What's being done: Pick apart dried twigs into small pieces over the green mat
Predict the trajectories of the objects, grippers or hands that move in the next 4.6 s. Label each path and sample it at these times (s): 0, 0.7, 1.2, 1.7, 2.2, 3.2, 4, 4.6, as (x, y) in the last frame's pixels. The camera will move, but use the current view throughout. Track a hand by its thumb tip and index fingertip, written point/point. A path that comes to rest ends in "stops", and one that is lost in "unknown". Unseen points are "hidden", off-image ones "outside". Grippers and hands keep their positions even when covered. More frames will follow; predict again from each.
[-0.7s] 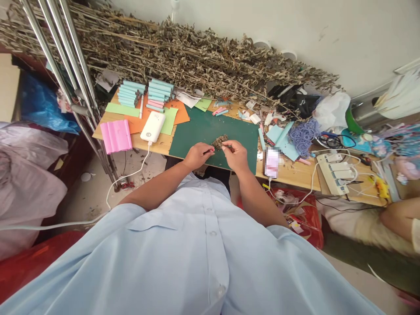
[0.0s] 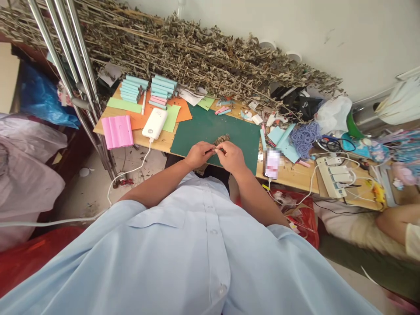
right hand: (218, 150)/(216, 150) (217, 148)/(214, 151) (217, 148)/(211, 148) (215, 149)/(209, 146) (215, 149)/(209, 142) (213, 150)/(212, 149) (216, 148)/(210, 144) (215, 152)/(213, 144)

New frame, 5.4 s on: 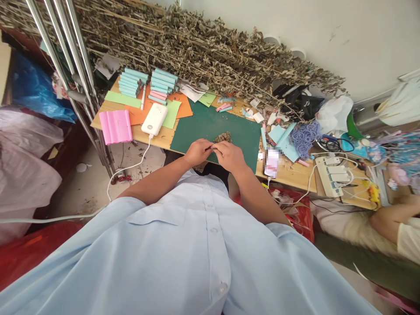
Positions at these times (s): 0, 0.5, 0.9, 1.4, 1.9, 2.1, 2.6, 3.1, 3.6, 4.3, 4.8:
small dried twig sprig: (213, 146) (213, 146) (216, 146) (217, 143) (214, 145) (212, 146) (220, 142) (221, 141) (217, 143) stops
right hand: (216, 149)/(211, 148) (216, 148)/(211, 146) (219, 149)/(215, 146) (219, 144)/(217, 144) (218, 148)/(213, 147) (217, 148)/(211, 146) (227, 138)/(225, 132) (231, 137)/(227, 135) (221, 143)/(217, 141) (218, 145)/(213, 143) (217, 144)/(214, 146)

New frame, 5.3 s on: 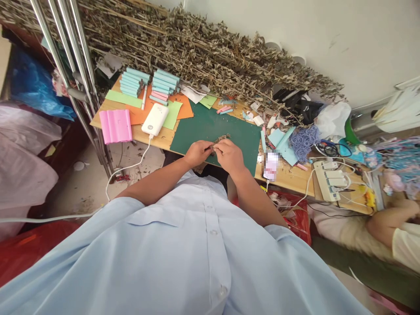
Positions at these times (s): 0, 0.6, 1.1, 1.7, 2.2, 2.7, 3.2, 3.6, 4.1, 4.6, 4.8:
right hand: (217, 148)/(212, 150) (213, 151)/(215, 139) (216, 147)/(213, 148) (215, 146)/(213, 148) (215, 149)/(210, 150) (215, 148)/(212, 147) (214, 148)/(211, 150) (214, 147)/(211, 147) (214, 148)/(212, 151) (214, 150)/(211, 147) (213, 150)/(212, 146)

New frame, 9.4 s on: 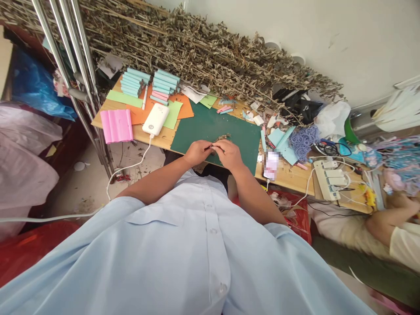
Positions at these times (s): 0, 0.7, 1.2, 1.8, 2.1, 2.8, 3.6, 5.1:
right hand: (214, 147)/(211, 147) (216, 150)/(212, 149) (216, 148)/(211, 143) (219, 148)/(215, 143) (215, 155)/(212, 152) (216, 146)/(212, 148) (213, 145)/(210, 144) (213, 149)/(211, 148)

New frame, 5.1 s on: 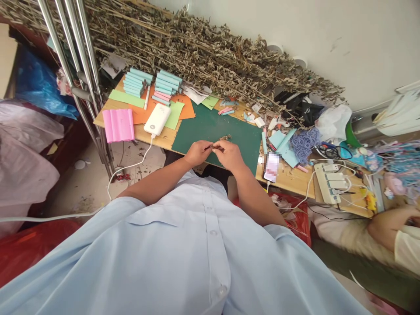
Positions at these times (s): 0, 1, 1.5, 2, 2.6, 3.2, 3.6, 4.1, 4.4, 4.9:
right hand: (214, 150)/(212, 149) (213, 149)/(211, 149) (215, 145)/(214, 148) (214, 150)/(211, 149) (228, 147)/(225, 144) (222, 144)/(218, 143) (226, 142)/(223, 142) (215, 144)/(212, 145) (215, 147)/(211, 148) (214, 149)/(211, 146)

